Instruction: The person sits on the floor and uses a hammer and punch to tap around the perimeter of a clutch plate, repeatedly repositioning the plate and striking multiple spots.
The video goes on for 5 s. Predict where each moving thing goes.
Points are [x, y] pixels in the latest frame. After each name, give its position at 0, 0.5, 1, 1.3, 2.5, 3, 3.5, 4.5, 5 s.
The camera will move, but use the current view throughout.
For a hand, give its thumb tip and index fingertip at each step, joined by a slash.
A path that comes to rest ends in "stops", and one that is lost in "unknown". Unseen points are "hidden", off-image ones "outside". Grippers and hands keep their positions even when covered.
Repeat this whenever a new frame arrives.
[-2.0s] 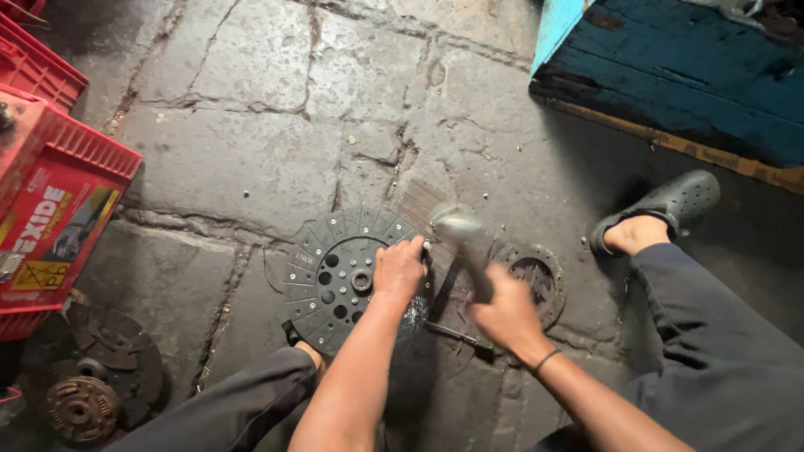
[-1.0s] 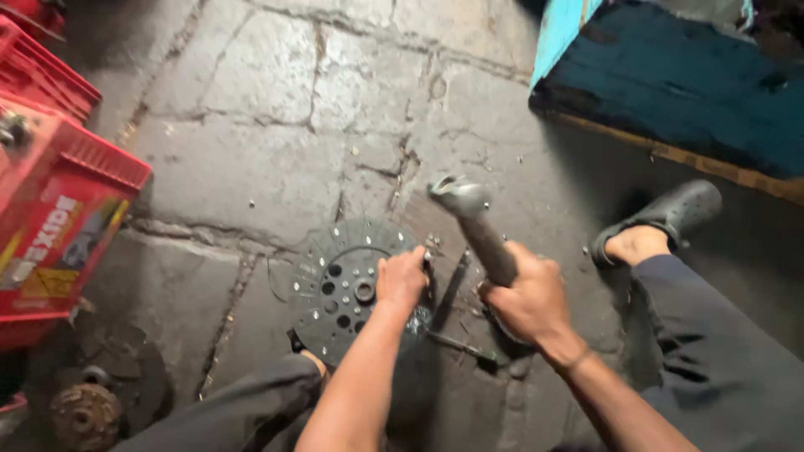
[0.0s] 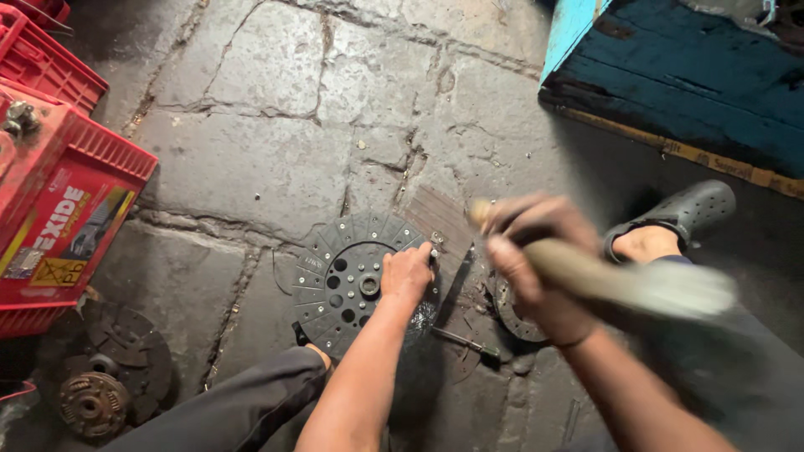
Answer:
dark grey clutch plate with silver rivets: [369, 286] [369, 286] [369, 286] [369, 286] [369, 286] [371, 286] [350, 252] [415, 276] [412, 280]
hammer with wooden handle: [603, 279] [569, 201] [477, 261] [587, 244] [522, 275] [536, 279] [539, 294] [501, 280] [463, 244]
small steel punch: [432, 259] [432, 258] [433, 254] [432, 258] [426, 252] [424, 256] [320, 164] [393, 202] [389, 207]
left hand: [428, 264]/[425, 256] [426, 266]/[424, 257] [427, 262]/[425, 253] [426, 265]/[423, 257] [433, 246]/[416, 254] [440, 301]/[406, 258] [363, 221]/[344, 177] [419, 253]/[374, 184] [421, 248]/[380, 192]
right hand: [501, 251]/[517, 247] [505, 240]/[515, 232] [489, 306]/[495, 278] [501, 249]/[514, 244] [542, 327]/[550, 304] [555, 329]/[560, 304] [565, 345]/[561, 312] [500, 329]/[516, 315] [461, 282]/[478, 268]

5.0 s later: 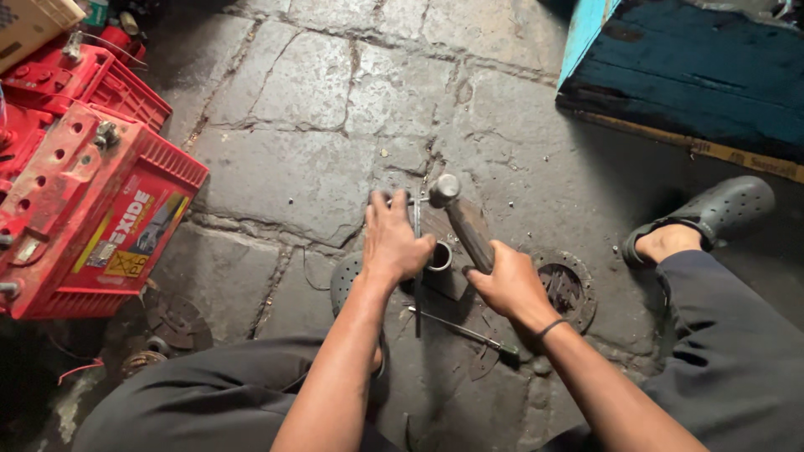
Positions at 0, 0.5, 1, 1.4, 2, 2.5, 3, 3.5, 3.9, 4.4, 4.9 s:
dark grey clutch plate with silver rivets: [417, 261] [414, 261] [413, 259] [440, 260] [417, 282] [402, 281] stops
hammer with wooden handle: [469, 235] [465, 230] [472, 237] [470, 251] [502, 251] [493, 261] [486, 266] [475, 287] [483, 295] stops
small steel punch: [402, 202] [403, 202] [400, 204] [424, 215] [353, 245] [314, 262] [316, 265] [317, 251] [357, 253] [411, 257] [424, 249]
left hand: [431, 238]/[395, 190] [428, 240]/[395, 195] [427, 240]/[391, 197] [439, 206]/[414, 215] [344, 243]/[346, 256] [323, 253]/[327, 267] [330, 259]/[331, 273] [329, 241]/[321, 262] [377, 244]/[366, 252] [421, 263]/[416, 254] [436, 252]/[429, 245]
right hand: [466, 269]/[484, 257] [458, 264]/[475, 253] [447, 267]/[460, 259] [448, 280]/[458, 262] [484, 260]/[484, 260] [476, 256]/[482, 260] [468, 264]/[473, 271] [458, 309]/[474, 294] [481, 327]/[485, 306] [486, 326]/[493, 312] [486, 326]/[490, 314]

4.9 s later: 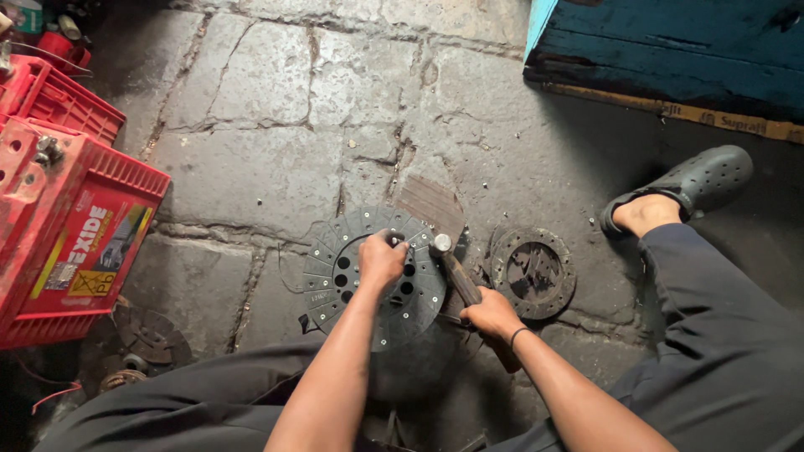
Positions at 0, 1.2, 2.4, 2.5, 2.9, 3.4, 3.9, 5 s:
hammer with wooden handle: [464, 284] [466, 246] [450, 244] [443, 250] [443, 238] [447, 264] [512, 178] [461, 259]
small steel punch: [394, 240] [416, 237] [417, 239] [416, 240] [418, 240] [420, 240] [422, 244] [424, 245]
left hand: [406, 243]/[399, 236] [420, 237]/[406, 240] [421, 240]/[409, 242] [419, 241]/[410, 241] [420, 242]/[411, 239] [419, 245]/[412, 243] [425, 244]/[414, 242] [422, 251]/[415, 243]
right hand: [463, 313]/[468, 300] [461, 284]/[466, 266] [448, 261]/[462, 279] [443, 266]/[461, 279] [439, 253]/[453, 271] [431, 274]/[454, 286] [442, 230]/[454, 232] [449, 288]/[466, 283]

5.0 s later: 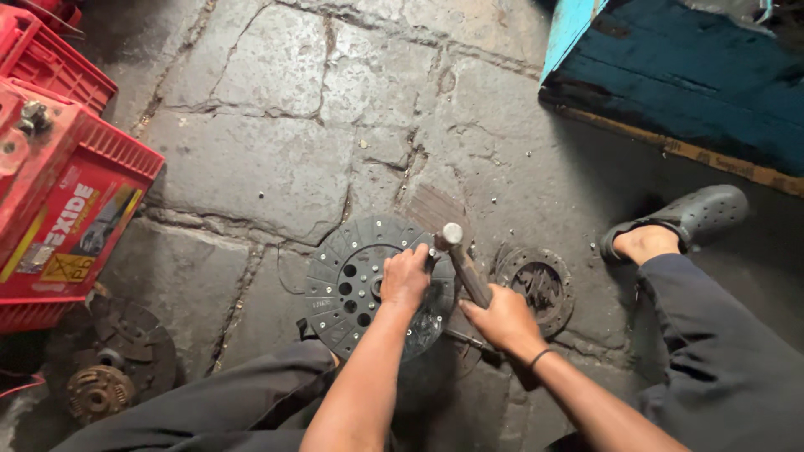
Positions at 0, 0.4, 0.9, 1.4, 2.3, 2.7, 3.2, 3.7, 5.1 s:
hammer with wooden handle: [472, 279] [498, 215] [463, 299] [551, 263] [475, 287] [553, 204] [466, 254] [477, 279] [474, 274]
right hand: [460, 308]/[475, 304] [468, 256]/[481, 261] [451, 321]/[467, 326] [476, 250]/[485, 249] [469, 316]/[480, 317] [485, 234]/[502, 234] [464, 296]/[479, 290] [463, 303]/[478, 297] [457, 300]/[467, 286]

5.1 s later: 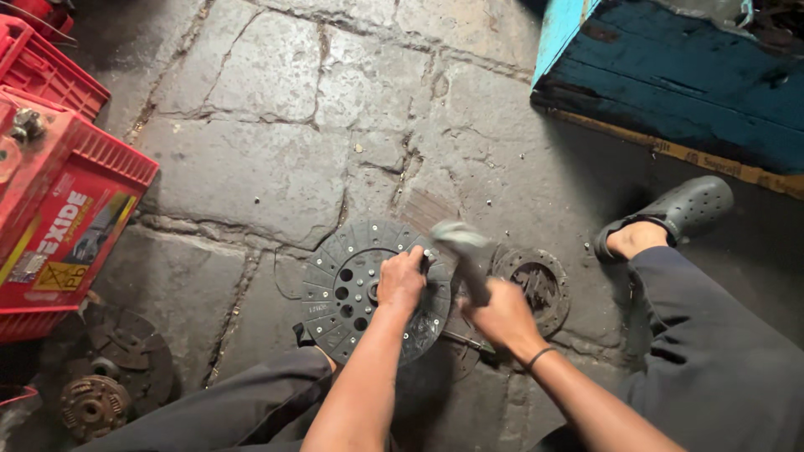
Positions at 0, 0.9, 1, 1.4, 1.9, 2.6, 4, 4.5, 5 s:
dark grey clutch plate with silver rivets: [377, 293] [377, 294] [378, 297] [363, 272] [430, 239] [456, 240] [450, 243] [474, 254] [497, 251]
hammer with wooden handle: [472, 274] [468, 298] [461, 310] [504, 279] [551, 301] [504, 263] [507, 258] [506, 259] [516, 250]
small steel punch: [425, 260] [420, 263] [421, 263] [344, 203] [378, 186] [418, 208] [409, 210] [431, 218] hidden
left hand: [422, 266]/[419, 260] [426, 262]/[410, 261] [427, 260]/[410, 259] [366, 197]/[354, 215] [396, 171]/[424, 185] [436, 200]/[445, 213] [430, 198]/[434, 217] [455, 212]/[448, 226] [484, 229]/[482, 239]
right hand: [456, 299]/[465, 286] [444, 305]/[452, 307] [438, 305]/[442, 312] [496, 253]/[488, 272] [527, 290]/[519, 291] [487, 293]/[493, 276] [486, 289]/[497, 275] [483, 281]/[492, 275] [499, 287]/[515, 275]

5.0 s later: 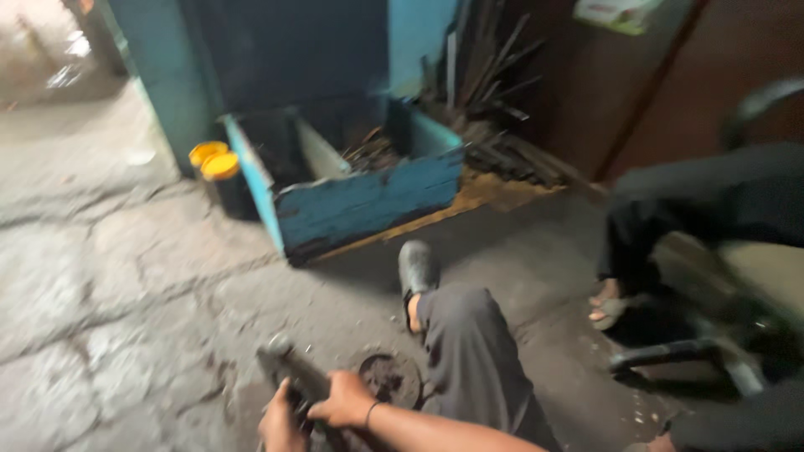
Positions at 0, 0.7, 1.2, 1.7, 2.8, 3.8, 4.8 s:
dark grey clutch plate with silver rivets: [286, 389] [280, 402] [272, 395] [270, 384] [251, 451] outside outside
hammer with wooden handle: [308, 374] [291, 383] [288, 362] [311, 347] [320, 387] [305, 448] outside
small steel punch: hidden hidden [249, 397] [234, 421] outside outside outside
left hand: [285, 375]/[295, 382] [261, 392]/[272, 391] [240, 406]/[255, 411] [255, 417]/[249, 411] [168, 447]/outside outside outside
right hand: [311, 414]/[324, 392] [303, 413]/[315, 391] [293, 392]/[292, 375] [298, 370]/[303, 355] [286, 379]/[302, 385] [282, 450]/outside outside

